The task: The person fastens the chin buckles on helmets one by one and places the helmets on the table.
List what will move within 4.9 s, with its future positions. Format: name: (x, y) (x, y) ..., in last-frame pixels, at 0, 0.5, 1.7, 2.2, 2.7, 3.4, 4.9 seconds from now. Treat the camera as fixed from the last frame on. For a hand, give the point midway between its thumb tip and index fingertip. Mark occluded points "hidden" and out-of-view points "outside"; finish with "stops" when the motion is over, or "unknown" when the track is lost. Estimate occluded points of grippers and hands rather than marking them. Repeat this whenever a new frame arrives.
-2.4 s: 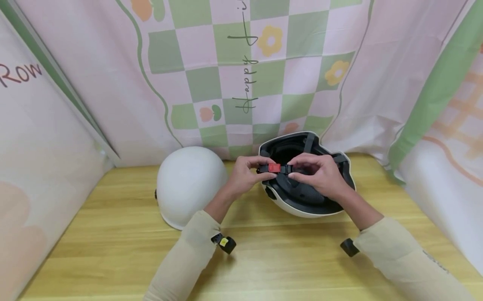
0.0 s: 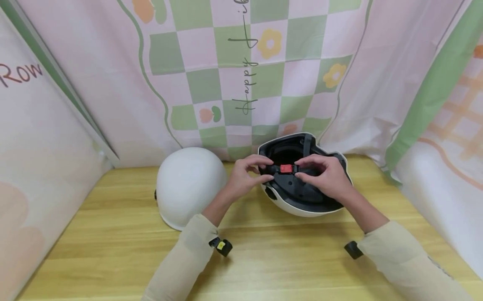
left hand: (283, 170) (279, 172) (274, 171) (270, 172) (269, 173) (264, 172) (266, 177)
right hand: (305, 169) (307, 170) (315, 167) (345, 150) (345, 152) (345, 158) (345, 162)

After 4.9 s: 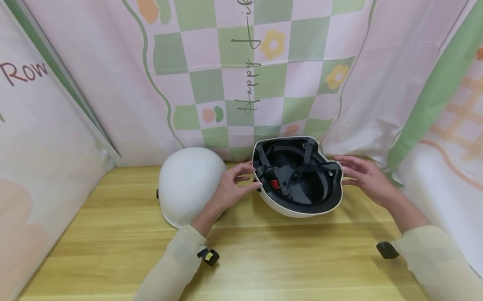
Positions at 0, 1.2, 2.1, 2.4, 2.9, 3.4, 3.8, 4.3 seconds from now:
white helmet with black lining: (297, 177) (294, 176) (294, 177) (293, 177) (285, 179) stops
left hand: (267, 178) (266, 171) (269, 173) (269, 173) (266, 170) stops
right hand: (347, 163) (344, 173) (343, 176) (342, 181) (332, 188) (328, 192) (328, 192) (331, 164)

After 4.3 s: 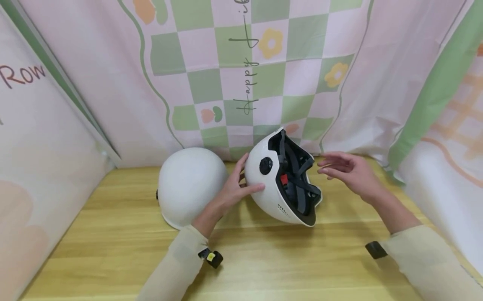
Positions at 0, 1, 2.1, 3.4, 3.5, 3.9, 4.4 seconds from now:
right hand: (331, 163) (294, 162) (297, 157) (323, 145) (327, 146) (335, 147) (341, 152)

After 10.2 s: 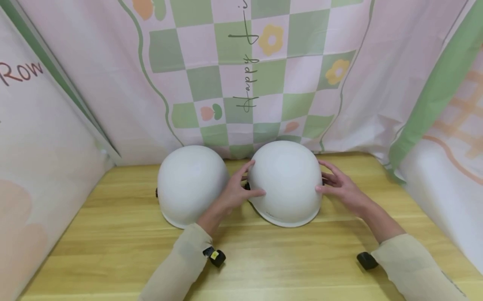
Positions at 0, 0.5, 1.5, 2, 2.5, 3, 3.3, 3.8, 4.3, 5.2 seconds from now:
left hand: (270, 175) (270, 175) (272, 177) (263, 174) (252, 170) (232, 163) (212, 160) (186, 161) (180, 168) (181, 169)
right hand: (327, 172) (328, 173) (333, 167) (328, 155) (300, 164) (275, 171) (262, 177) (242, 181) (234, 178) (231, 180)

